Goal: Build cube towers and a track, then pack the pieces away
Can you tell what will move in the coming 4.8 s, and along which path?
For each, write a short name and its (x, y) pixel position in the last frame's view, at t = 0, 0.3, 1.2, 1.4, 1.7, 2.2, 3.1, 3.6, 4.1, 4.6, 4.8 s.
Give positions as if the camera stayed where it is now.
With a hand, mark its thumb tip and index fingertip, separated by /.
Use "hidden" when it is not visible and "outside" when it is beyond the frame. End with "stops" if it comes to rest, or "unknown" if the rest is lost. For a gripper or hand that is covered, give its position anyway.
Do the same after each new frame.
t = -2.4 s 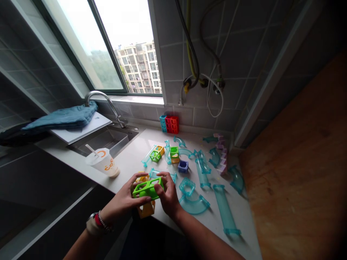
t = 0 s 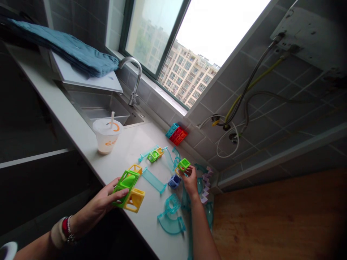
green cube block: (125, 188) (124, 190) (122, 190) (124, 191) (126, 192) (128, 185) (138, 190) (134, 182) (130, 182) (140, 186) (138, 185)
yellow cube: (135, 200) (134, 201) (132, 202) (132, 203) (134, 204) (136, 197) (150, 201) (151, 187) (148, 182) (156, 190) (154, 191)
green cube: (184, 164) (183, 164) (187, 163) (188, 163) (196, 163) (171, 177) (150, 183) (145, 169) (140, 164) (149, 172) (149, 171)
yellow cube: (181, 171) (181, 171) (186, 171) (189, 171) (197, 172) (180, 190) (172, 187) (175, 173) (171, 166) (177, 175) (178, 176)
left hand: (131, 188)/(133, 180) (130, 190)/(132, 180) (130, 191)/(129, 181) (130, 191)/(128, 182) (132, 191)/(130, 182) (136, 187)/(134, 173) (154, 190)/(146, 174) (151, 176)/(144, 162) (145, 173)/(142, 162) (157, 180)/(150, 166) (156, 181)/(146, 163)
right hand: (180, 170)/(186, 167) (180, 170)/(186, 166) (188, 166)/(192, 164) (187, 167)/(193, 164) (196, 167)/(201, 165) (177, 184)/(176, 175) (165, 188)/(159, 179) (184, 170)/(173, 163) (162, 187)/(175, 169) (170, 180)/(174, 180) (172, 183)/(176, 181)

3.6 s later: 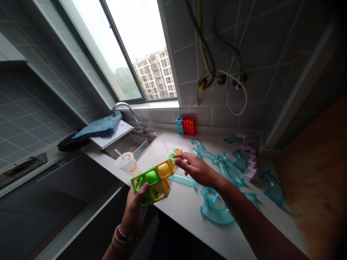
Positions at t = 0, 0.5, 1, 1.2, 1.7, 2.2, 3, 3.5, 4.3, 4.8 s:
green cube block: (142, 192) (139, 193) (144, 194) (146, 194) (149, 190) (150, 185) (154, 184) (151, 185) stops
yellow cube: (161, 190) (158, 187) (163, 191) (165, 191) (167, 189) (167, 182) (171, 183) (168, 184) (170, 178) (167, 180)
green cube: (151, 177) (147, 175) (153, 178) (155, 178) (159, 175) (159, 171) (163, 171) (161, 172) (161, 167) (159, 168)
yellow cube: (165, 169) (160, 165) (167, 170) (169, 169) (173, 167) (192, 154) (204, 152) (205, 159) (209, 161) (209, 161)
left hand: (150, 182)/(148, 172) (145, 181)/(147, 173) (154, 183)/(152, 173) (155, 184)/(150, 172) (158, 181)/(151, 170) (158, 176)/(154, 168) (162, 176)/(155, 166) (161, 178)/(152, 167) (158, 173)/(156, 163) (158, 174)/(157, 164)
right hand: (176, 161)/(171, 159) (167, 185)/(167, 165) (172, 176)/(175, 174) (171, 179)/(178, 175) (176, 176)/(185, 174) (191, 150)/(197, 155) (206, 153)/(207, 157) (206, 152)/(205, 153) (168, 187)/(173, 182) (171, 190)/(171, 188)

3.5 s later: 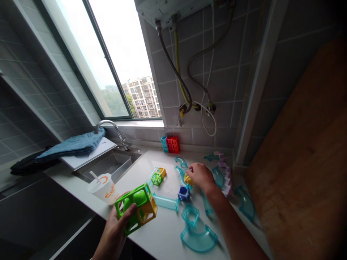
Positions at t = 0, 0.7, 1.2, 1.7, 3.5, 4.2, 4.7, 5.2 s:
green cube block: (127, 212) (131, 210) (128, 211) (127, 207) hidden hidden hidden (95, 181)
yellow cube: (147, 209) (149, 202) (146, 204) outside hidden (161, 183) (169, 183) (169, 183)
left hand: (139, 203)/(132, 190) (137, 196)/(136, 186) (137, 198)/(137, 186) (134, 200)/(125, 191) unknown
right hand: (187, 171)/(187, 172) (145, 212)/(152, 205) (148, 216)/(150, 214) (160, 201)/(167, 199) unknown

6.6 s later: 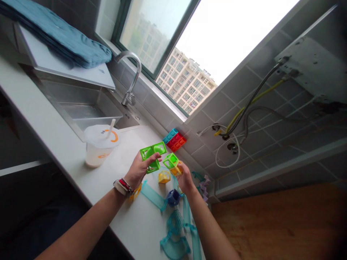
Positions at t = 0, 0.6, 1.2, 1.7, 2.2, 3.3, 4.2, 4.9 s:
green cube block: (152, 155) (159, 161) (155, 159) (154, 157) (152, 157) (155, 158) (162, 164) (161, 164)
green cube: (171, 161) (167, 165) (164, 165) (161, 164) (164, 165) (168, 167) (169, 173) (169, 173)
yellow cube: (176, 170) (172, 170) (168, 167) (171, 167) (176, 168) (177, 172) (180, 171) (177, 168)
left hand: (160, 154)/(158, 150) (167, 163)/(159, 153) (163, 158)/(156, 152) (160, 155)/(159, 153) (155, 151)/(159, 153) (156, 153)/(161, 154) (166, 172)/(162, 151) (166, 176)/(162, 154)
right hand: (177, 164)/(176, 166) (170, 166)/(170, 168) (164, 175)/(168, 163) (167, 174)/(170, 166) (170, 174)/(173, 166) (168, 178)/(172, 168) (174, 180)/(175, 166) (174, 174)/(176, 160)

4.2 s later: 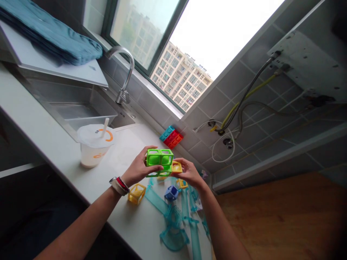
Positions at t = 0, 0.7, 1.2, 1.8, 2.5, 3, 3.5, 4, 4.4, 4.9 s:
green cube block: (158, 161) (158, 161) (156, 163) (151, 157) (161, 166) (164, 168) (179, 179) (182, 188) (184, 189) (178, 192)
yellow cube: (177, 168) (174, 164) (173, 164) (168, 155) (179, 169) (182, 174) stops
left hand: (163, 168)/(158, 148) (163, 172)/(158, 151) (162, 169)/(156, 153) (158, 157)/(153, 151) (167, 168)/(161, 158) (169, 170)/(166, 154) (183, 179)/(178, 162) (171, 167)/(177, 163) (183, 176)/(177, 156) (155, 164)/(169, 167)
right hand: (172, 177)/(172, 163) (171, 170)/(173, 157) (171, 166)/(172, 156) (169, 168)/(172, 158) (179, 167)/(177, 162) (190, 168)/(196, 159) (196, 178)/(185, 159) (194, 180)/(191, 166) (194, 181)/(192, 169) (187, 182)/(183, 173)

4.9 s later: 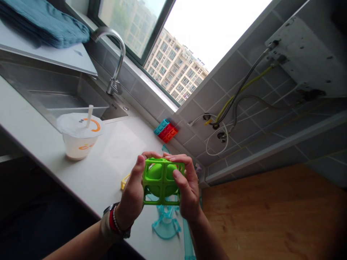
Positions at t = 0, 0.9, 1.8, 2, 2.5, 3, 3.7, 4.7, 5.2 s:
green cube block: (163, 182) (170, 187) (185, 151) (183, 150) (174, 144) stops
yellow cube: (125, 183) (125, 183) (125, 183) (125, 183) (125, 183) (125, 183) (125, 183) (122, 175) (131, 165)
left hand: (143, 155)/(159, 158) (177, 176)/(170, 164) (174, 190)/(175, 170) (178, 199)/(182, 182) (175, 183)/(180, 182) (176, 182)/(180, 185) (164, 200)/(170, 203) (135, 182)/(125, 166) (142, 166)/(137, 161)
right hand: (176, 173)/(172, 164) (184, 179)/(180, 168) (187, 150)/(189, 145) (182, 147)/(184, 145) (176, 143)/(178, 140) (173, 141)/(175, 139) (202, 220)/(194, 216) (172, 244)/(165, 250) (173, 243)/(167, 248)

